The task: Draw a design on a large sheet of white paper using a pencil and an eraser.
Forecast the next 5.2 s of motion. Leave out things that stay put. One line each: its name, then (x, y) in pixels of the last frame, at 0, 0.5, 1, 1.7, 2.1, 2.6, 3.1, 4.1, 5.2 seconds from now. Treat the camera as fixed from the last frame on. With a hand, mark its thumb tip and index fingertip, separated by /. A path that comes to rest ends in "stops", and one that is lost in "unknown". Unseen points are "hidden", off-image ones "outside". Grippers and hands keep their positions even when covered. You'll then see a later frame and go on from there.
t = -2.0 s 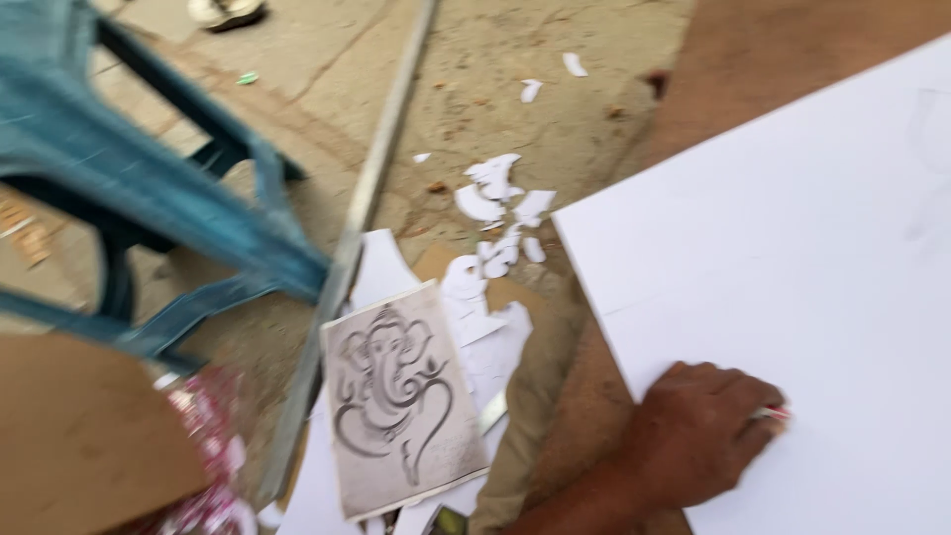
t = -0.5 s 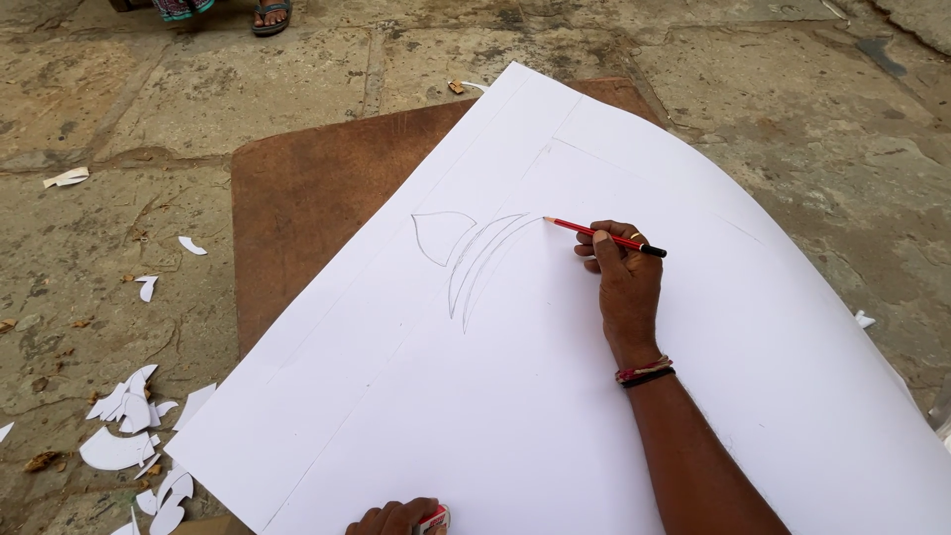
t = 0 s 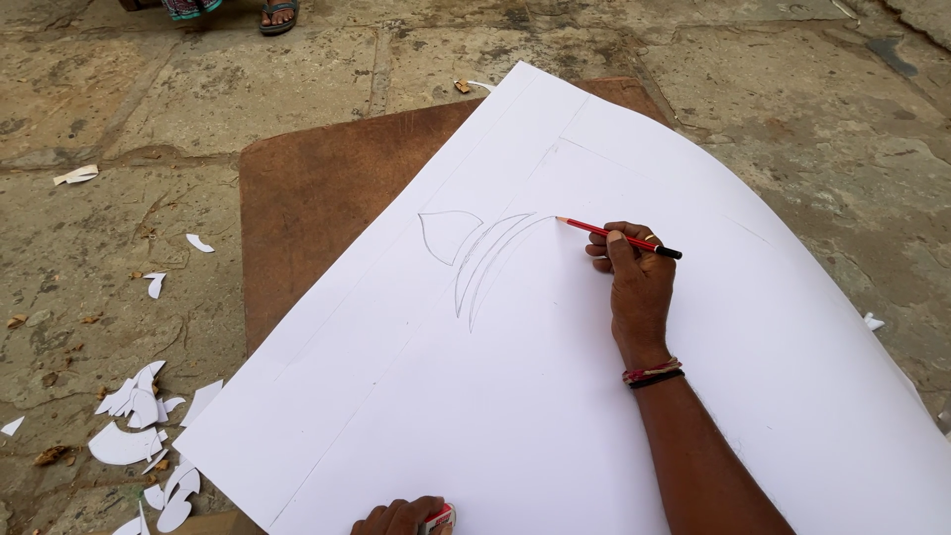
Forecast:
red and black pencil: (620, 238) (611, 241) (599, 249) (584, 265) (575, 274) (570, 288) (573, 284) (553, 305) (544, 309)
right hand: (615, 233)/(604, 229) (608, 237)/(595, 234) (597, 245)/(584, 243) (582, 261)/(569, 258) (574, 271)/(559, 268) (565, 286)/(551, 284) (571, 279)/(557, 276) (550, 305)/(535, 309) (542, 309)/(530, 313)

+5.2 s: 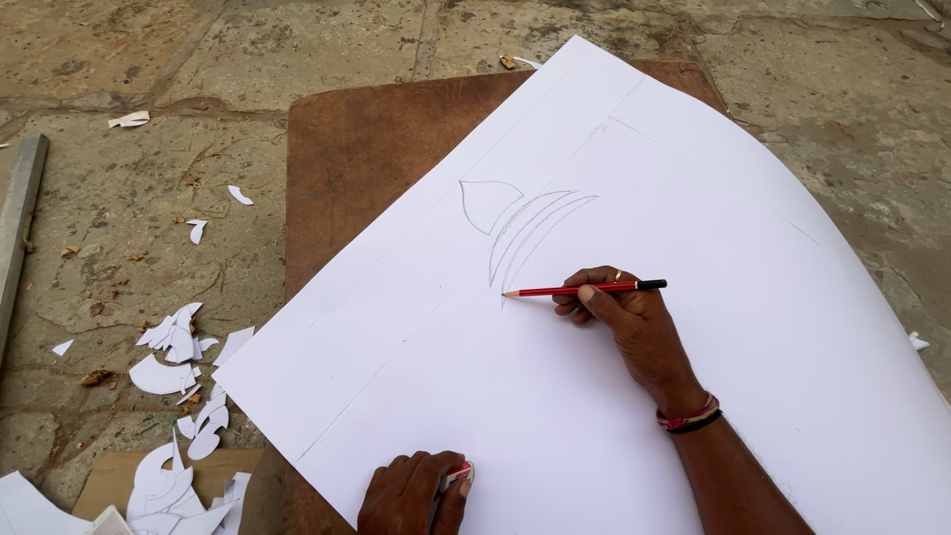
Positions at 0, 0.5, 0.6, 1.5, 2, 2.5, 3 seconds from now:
eraser in a red and white sleeve: (459, 474) (460, 474) (460, 474) (459, 485) (454, 495) (455, 499) (459, 501)
left hand: (461, 474)/(456, 458) (463, 475)/(457, 457) (462, 475)/(457, 458) (462, 486)/(455, 464) (459, 503)/(451, 477) stops
right hand: (582, 289)/(569, 292) (585, 294)/(572, 297) (588, 290)/(573, 293) (600, 276)/(583, 277) (582, 310)/(565, 309) (583, 303)/(566, 305) (592, 297)/(574, 296)

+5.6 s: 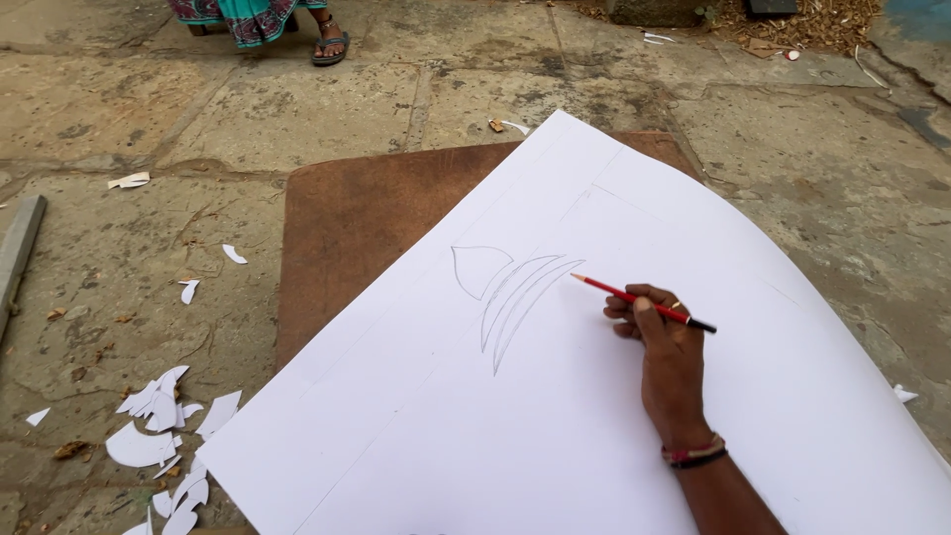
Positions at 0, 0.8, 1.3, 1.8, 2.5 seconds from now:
red and black pencil: (643, 303) (626, 402) (631, 394) (633, 408) (618, 366)
eraser in a red and white sleeve: hidden hidden (283, 382) (263, 420) (304, 405)
right hand: (646, 300)/(631, 293) (611, 406)/(604, 384) (622, 398)/(611, 373) (619, 417)/(612, 389) (600, 382)/(595, 351)

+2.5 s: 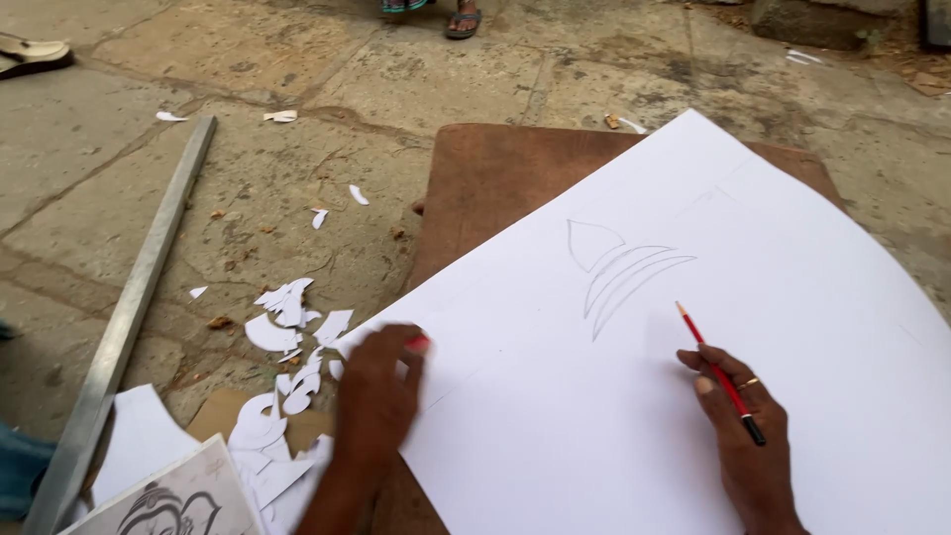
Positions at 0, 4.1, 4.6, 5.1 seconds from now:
red and black pencil: (721, 373) hidden (728, 341) (717, 327)
left hand: (411, 350)/(416, 335) (581, 529)/(561, 522) (490, 509)/(481, 493) outside/(515, 523)
right hand: (699, 384)/(695, 354) (647, 371)/(634, 367) (728, 342)/(716, 331) (718, 325)/(701, 319)

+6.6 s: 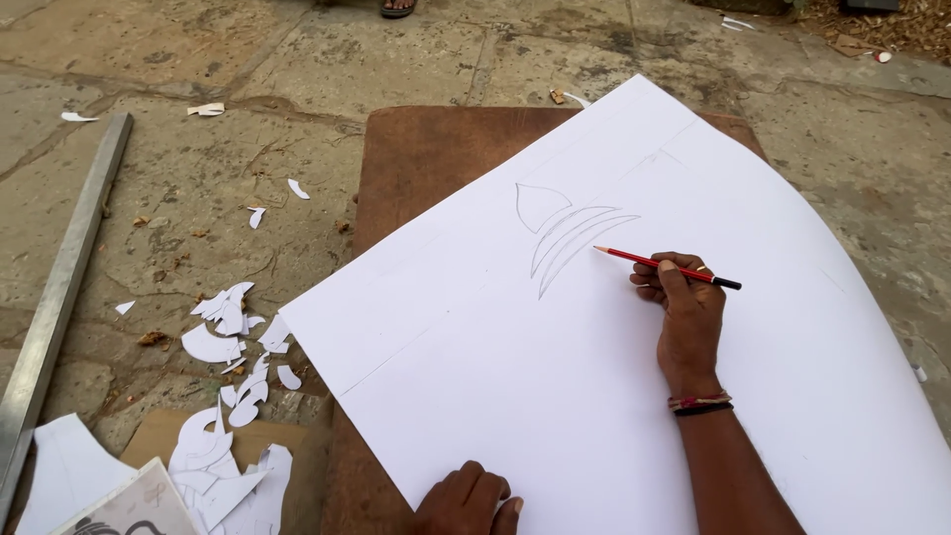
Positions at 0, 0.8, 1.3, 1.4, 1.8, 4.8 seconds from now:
left hand: (514, 499)/(500, 496) (526, 493)/(510, 496) (552, 481)/(536, 487) (551, 480)/(535, 485) (522, 489)/(506, 491) unknown

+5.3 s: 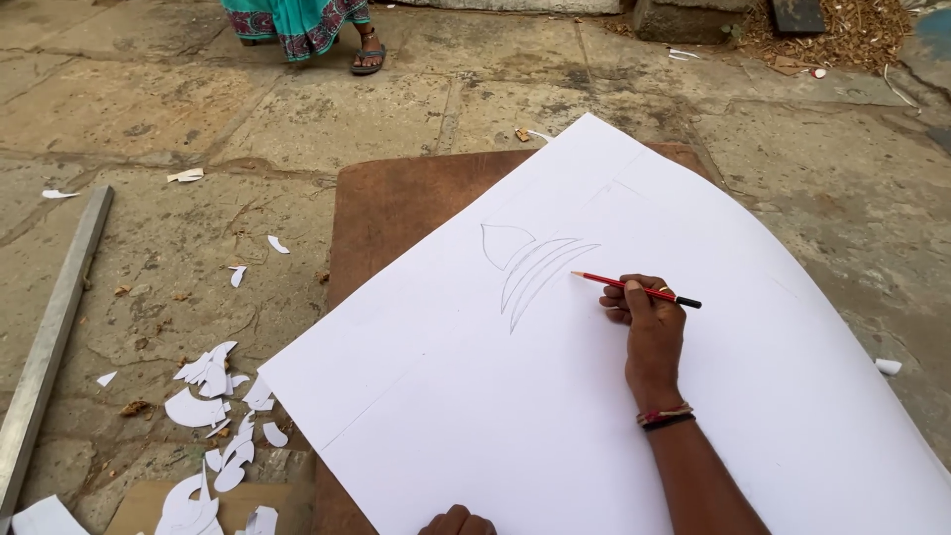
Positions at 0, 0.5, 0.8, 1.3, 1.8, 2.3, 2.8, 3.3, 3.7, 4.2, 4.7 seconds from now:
red and black pencil: (636, 288) (631, 288) (628, 287) (620, 289) (608, 302) (607, 305) (614, 301) (621, 298) (627, 295) (620, 293) (596, 316)
left hand: (481, 516)/(474, 530) (500, 522)/(477, 531) (502, 523)/(479, 534) (498, 523)/(480, 531) (500, 530)/(485, 530) (499, 525)/(485, 528) (528, 506)/(506, 523) (542, 510)/(518, 525) (503, 525)/(486, 528) (498, 525)/(480, 534) (496, 534)/(479, 534)
right hand: (633, 283)/(619, 282) (627, 284)/(615, 280) (623, 283)/(611, 280) (616, 286)/(605, 283) (607, 294)/(594, 294) (604, 303)/(590, 302) unknown

